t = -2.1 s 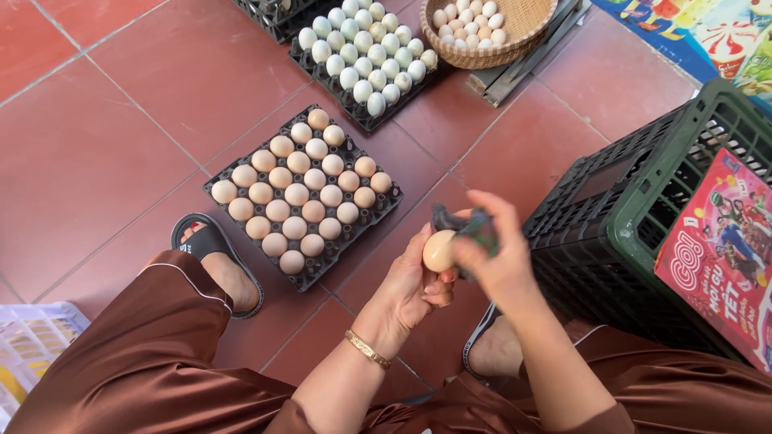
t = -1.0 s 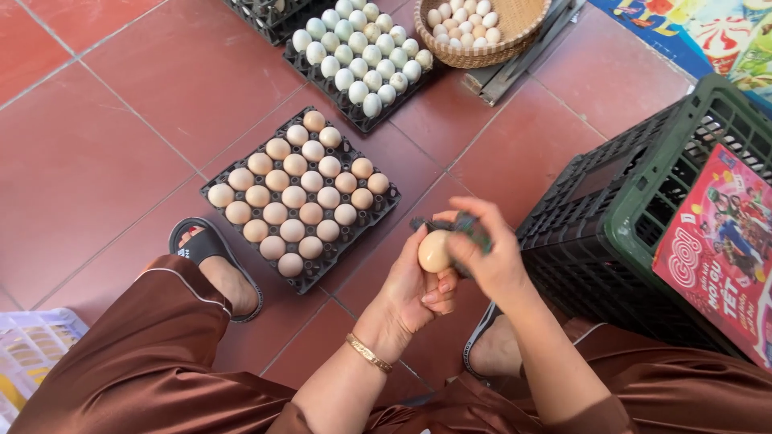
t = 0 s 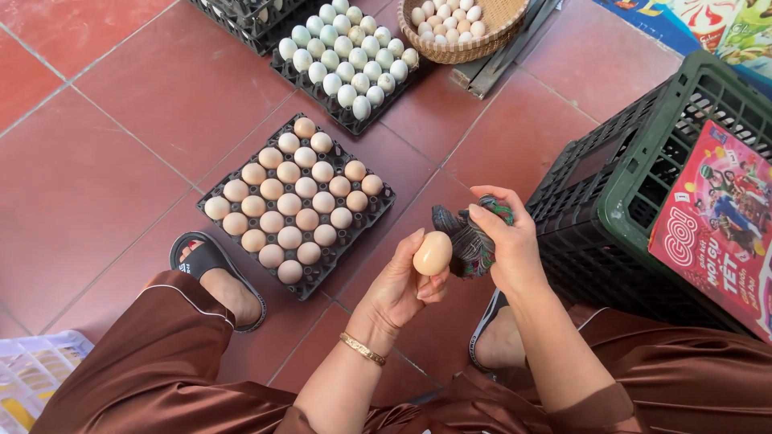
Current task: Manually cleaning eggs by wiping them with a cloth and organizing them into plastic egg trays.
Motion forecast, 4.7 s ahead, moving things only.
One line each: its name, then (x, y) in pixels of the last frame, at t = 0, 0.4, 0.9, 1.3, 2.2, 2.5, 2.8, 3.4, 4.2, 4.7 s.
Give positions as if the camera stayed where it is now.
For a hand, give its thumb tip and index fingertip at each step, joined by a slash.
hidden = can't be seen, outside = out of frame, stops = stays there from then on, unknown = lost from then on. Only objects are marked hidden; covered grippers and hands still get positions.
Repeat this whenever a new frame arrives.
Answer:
dark patterned cloth: (472, 236) (459, 234) (487, 233) (455, 278) (467, 258) (485, 252) (488, 242) (445, 233) (437, 243) (489, 251)
light brown egg: (432, 253) (438, 255) (449, 251) (457, 250) (446, 240) (424, 228) (418, 234) (429, 239) (429, 251) (451, 249)
left hand: (423, 232)/(446, 254) (433, 248)/(444, 244) (455, 268)/(447, 231) (459, 271)/(449, 225) (459, 263)/(437, 220) (410, 229)/(431, 218) (399, 222)/(444, 237) (418, 227)/(450, 256) (429, 229)/(449, 254) (449, 251)/(446, 241)
right hand: (465, 210)/(473, 192) (445, 230)/(456, 205) (474, 220)/(493, 194) (452, 241)/(454, 217) (450, 223)/(454, 207) (484, 220)/(493, 206) (491, 209)/(505, 199) (440, 255)/(435, 214) (431, 257)/(431, 227) (479, 231)/(490, 209)

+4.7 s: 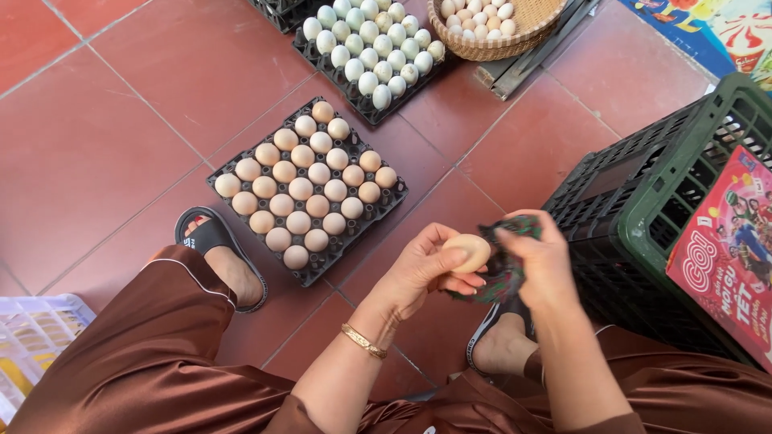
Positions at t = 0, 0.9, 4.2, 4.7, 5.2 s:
dark patterned cloth: (504, 258) (486, 277) hidden hidden (407, 168)
light brown egg: (467, 253) (473, 243) (355, 140) stops
pale cream egg: (227, 184) (227, 184) (234, 187) (220, 185) (246, 163)
left hand: (466, 255)/(462, 244) (498, 271)/(463, 217) (239, 187)/(221, 176) (208, 176)/(212, 170) (245, 161)/(237, 139)
right hand: (496, 236)/(509, 215) (484, 250)/(491, 228) unknown

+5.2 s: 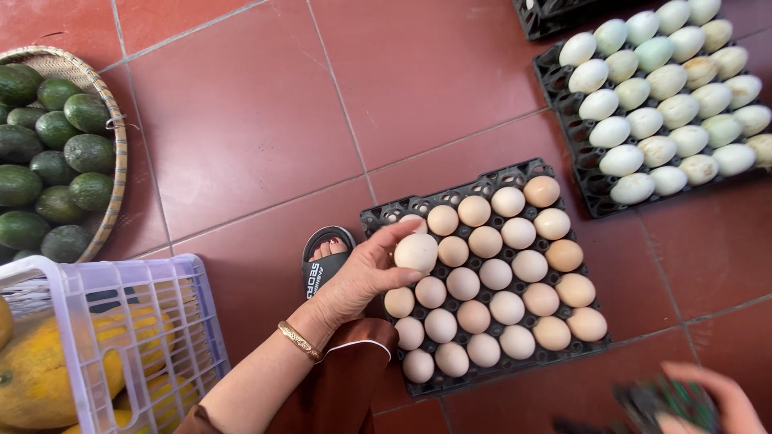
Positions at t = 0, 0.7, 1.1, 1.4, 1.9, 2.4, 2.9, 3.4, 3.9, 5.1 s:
dark patterned cloth: (661, 406) (484, 271) (493, 265) (488, 264) (460, 268) (476, 274) (468, 275) (616, 333) (667, 366) (695, 399)
pale cream egg: (415, 253) (452, 259) (453, 270) (452, 272) (436, 275) (442, 271) (436, 272) (365, 234) (378, 245) hidden
left hand: (420, 275)/(421, 223) (468, 295)/(464, 239) (470, 301)/(462, 241) (469, 299)/(458, 241) (455, 298)/(451, 260) (451, 301)/(452, 255) (447, 303)/(450, 252) (373, 254)/(369, 220) (377, 261)/(382, 231) (418, 241)/(414, 215)
right hand: (650, 394)/(658, 346) (466, 265)/(481, 239) (465, 253)/(478, 242) (457, 256)/(469, 247) (449, 260)/(464, 240) (458, 279)/(486, 247) (454, 271)/(480, 246) (652, 285)/(653, 279) (716, 333)/(706, 325) (751, 361)/(741, 349)

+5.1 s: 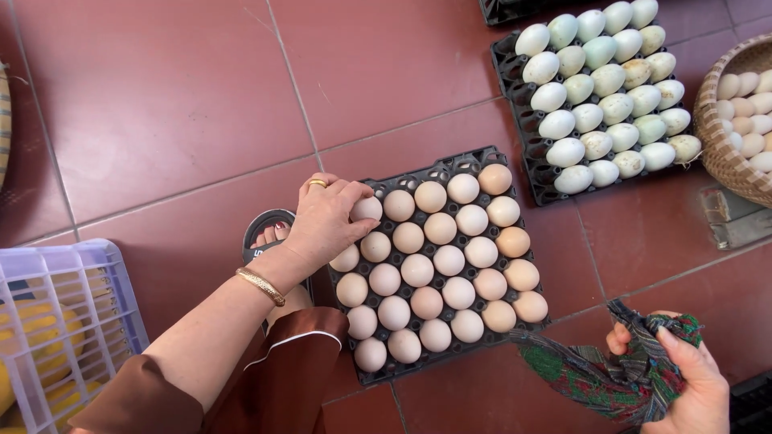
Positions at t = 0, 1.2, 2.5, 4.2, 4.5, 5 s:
dark patterned cloth: (618, 368) (548, 266) hidden (637, 389) outside outside
light brown egg: (513, 241) (507, 241) (684, 329) hidden (706, 341) (706, 341)
pale cream egg: hidden (328, 223) (501, 314) (561, 292) stops
black plastic tray of brown eggs: (432, 264) (418, 259) (600, 339) (630, 336) stops
left hand: (372, 224)/(368, 196) (326, 289)/(325, 260) (482, 390)/(479, 340) (361, 239)/(350, 228) (370, 243)/(355, 229) (359, 239)/(353, 227)
right hand: (663, 333)/(656, 322) (532, 255)/(518, 226) unknown

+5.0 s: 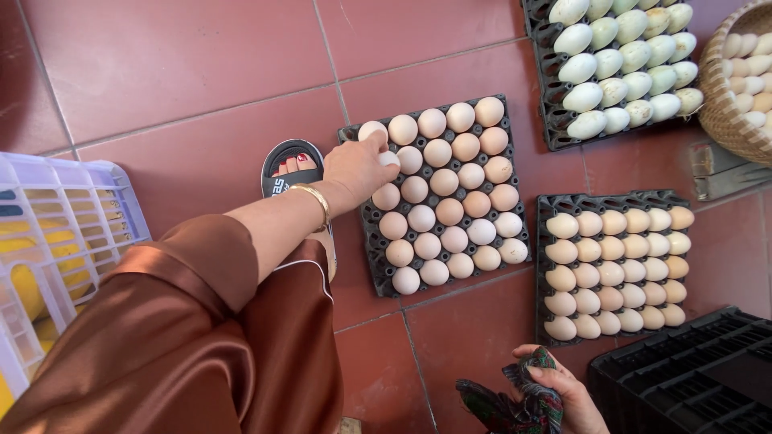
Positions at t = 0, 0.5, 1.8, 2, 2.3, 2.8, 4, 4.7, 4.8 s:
dark patterned cloth: (521, 398) outside outside outside outside outside outside outside outside
off-white egg: (387, 162) (617, 332) outside outside outside outside outside outside outside
left hand: (391, 168)/(382, 158) (603, 311)/(603, 246) outside outside outside outside outside outside outside
right hand: (529, 365)/(517, 351) outside/(540, 419) outside outside outside outside outside outside outside

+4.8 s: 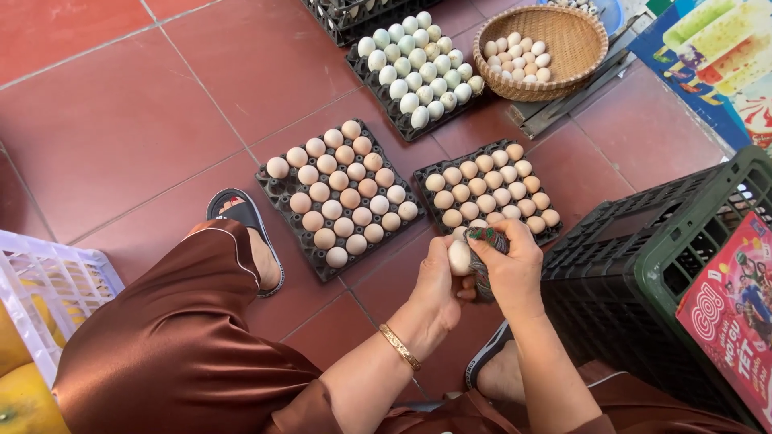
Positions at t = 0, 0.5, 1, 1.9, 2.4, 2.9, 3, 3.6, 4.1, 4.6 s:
dark patterned cloth: (485, 258) (477, 262) (488, 254) (472, 253) (485, 249) (497, 248) (492, 260) (501, 257) (493, 264) (475, 265)
left hand: (454, 236)/(465, 247) (455, 234)/(459, 243) (453, 231)/(461, 240) (449, 233)/(462, 251) (454, 229)/(468, 253) (465, 237)/(476, 260) (467, 240)/(475, 262) (469, 237)/(492, 258) (467, 234)/(487, 259) (468, 241)/(480, 266)
right hand: (466, 245)/(480, 236) (463, 243)/(478, 233) (470, 247)/(481, 235) (457, 251)/(470, 228) (471, 249)/(481, 227) (483, 245)/(496, 224) (474, 265)/(484, 239) (493, 253)/(503, 235) (485, 267)/(497, 241) (479, 272)/(481, 248)

